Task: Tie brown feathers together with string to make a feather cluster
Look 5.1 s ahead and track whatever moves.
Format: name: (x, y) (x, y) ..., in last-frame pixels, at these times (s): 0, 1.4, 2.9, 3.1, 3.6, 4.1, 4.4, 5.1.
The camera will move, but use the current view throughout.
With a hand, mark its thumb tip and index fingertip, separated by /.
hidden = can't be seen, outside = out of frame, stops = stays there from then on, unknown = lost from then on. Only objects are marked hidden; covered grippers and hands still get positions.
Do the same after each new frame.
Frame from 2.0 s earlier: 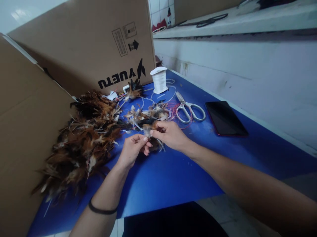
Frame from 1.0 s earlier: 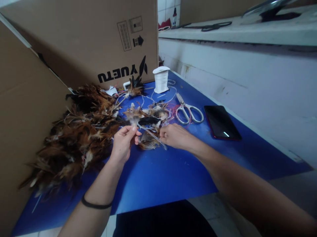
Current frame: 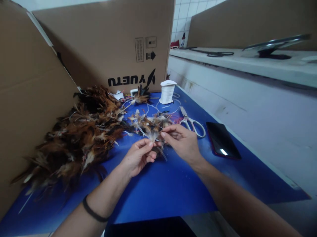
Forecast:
brown feather cluster: (153, 137) (154, 136) (154, 138) (154, 138) (154, 136) (146, 128) stops
left hand: (154, 142)/(153, 145) (155, 142)/(155, 147) (155, 143)/(154, 146) (156, 144)/(155, 148) (155, 142)/(153, 146) (147, 136)/(146, 138) (145, 135)/(143, 136) (147, 136)/(146, 138)
right hand: (162, 133)/(163, 132) (155, 140)/(156, 142) (160, 138)/(158, 142) (160, 139)/(158, 143) (163, 132)/(161, 132) (171, 126)/(168, 127) (175, 135)/(169, 136) (172, 126)/(173, 133)

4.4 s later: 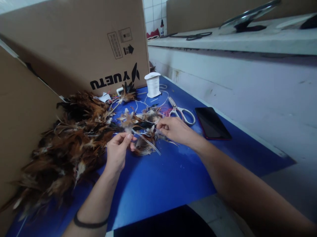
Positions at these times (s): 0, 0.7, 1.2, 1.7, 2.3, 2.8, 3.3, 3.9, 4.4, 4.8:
brown feather cluster: (129, 127) (131, 127) (129, 128) (130, 129) (131, 130) (132, 129) (138, 137) (145, 140) stops
left hand: (132, 135)/(131, 137) (134, 136)/(134, 138) (133, 135)/(133, 137) (133, 136)/(134, 138) (134, 136)/(135, 139) (133, 136)/(134, 139) (133, 142)/(136, 140) (139, 146)/(142, 143) stops
right hand: (164, 129)/(159, 131) (158, 120)/(161, 127) (162, 123)/(158, 123) (155, 131)/(158, 134) (157, 119)/(159, 120) (152, 126)/(155, 122) (150, 132)/(153, 135) (153, 141)/(152, 144) stops

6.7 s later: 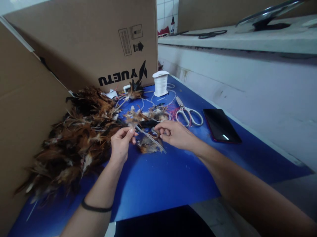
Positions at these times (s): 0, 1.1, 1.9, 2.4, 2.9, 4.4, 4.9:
brown feather cluster: (133, 123) (136, 125) (147, 130) (149, 133) (149, 134) (137, 122) (132, 121)
left hand: (135, 130)/(134, 131) (138, 132)/(137, 133) (147, 137)/(147, 140) (149, 138)/(148, 141) (150, 139)/(149, 143) (140, 132)/(137, 135) (136, 130)/(133, 132)
right hand: (163, 135)/(155, 133) (163, 132)/(163, 135) (157, 130)/(160, 123) (156, 132)/(157, 129) (157, 132)/(155, 132) (169, 119)/(169, 120) (170, 137)/(169, 139)

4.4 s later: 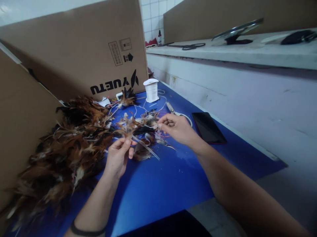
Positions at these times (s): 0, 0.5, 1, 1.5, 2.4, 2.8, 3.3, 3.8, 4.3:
brown feather cluster: (129, 131) (124, 131) (120, 133) (118, 134) (122, 132) (131, 135) (140, 141) (142, 143) (148, 147)
reddish-brown feather: hidden hidden hidden (138, 157) (140, 148) (142, 147) (144, 137) (153, 124) (152, 125)
left hand: (132, 141)/(130, 144) (128, 140)/(126, 141) (123, 138)/(123, 140) (121, 138)/(122, 140) (126, 139)/(126, 141) (133, 142)/(133, 144) (142, 146)/(141, 149) (141, 146)/(140, 149) (143, 150)/(146, 153)
right hand: (160, 126)/(159, 127) (163, 143)/(162, 145) (144, 148)/(138, 151) (138, 148)/(137, 150) (145, 149)/(145, 151) (144, 141)/(147, 141) (145, 139)/(148, 139) (151, 128)/(154, 129) (151, 129)/(151, 128)

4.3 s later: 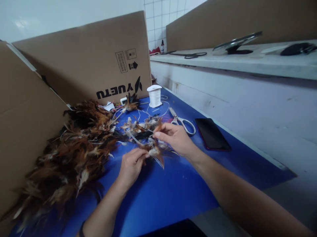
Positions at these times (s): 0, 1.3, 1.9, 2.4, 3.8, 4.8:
brown feather cluster: (153, 151) (150, 149) (150, 150) (150, 150) (131, 138) (128, 135)
reddish-brown feather: (158, 129) (153, 139) (152, 140) (152, 142) hidden hidden
left hand: (148, 154)/(150, 157) (146, 152)/(149, 156) (146, 153)/(149, 155) (146, 152)/(149, 155) (134, 144)/(134, 147) (130, 142)/(130, 142)
right hand: (156, 134)/(156, 132) (150, 146)/(152, 146) (150, 147)/(152, 148) (151, 148)/(152, 150) (154, 138)/(155, 141) (153, 142)/(148, 142)

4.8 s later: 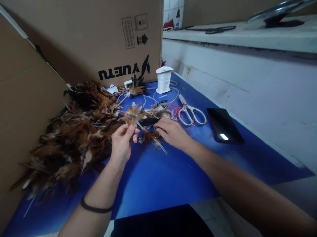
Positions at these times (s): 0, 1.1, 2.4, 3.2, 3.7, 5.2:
brown feather cluster: (133, 118) (135, 118) (147, 127) (146, 126) (143, 123) (143, 122)
left hand: (135, 126)/(135, 127) (137, 127)/(136, 129) (147, 132)/(146, 134) (146, 132)/(146, 134) (145, 131)/(143, 132) (144, 130)/(143, 132)
right hand: (159, 128)/(153, 128) (158, 127)/(156, 129) (157, 131)/(155, 126) stops

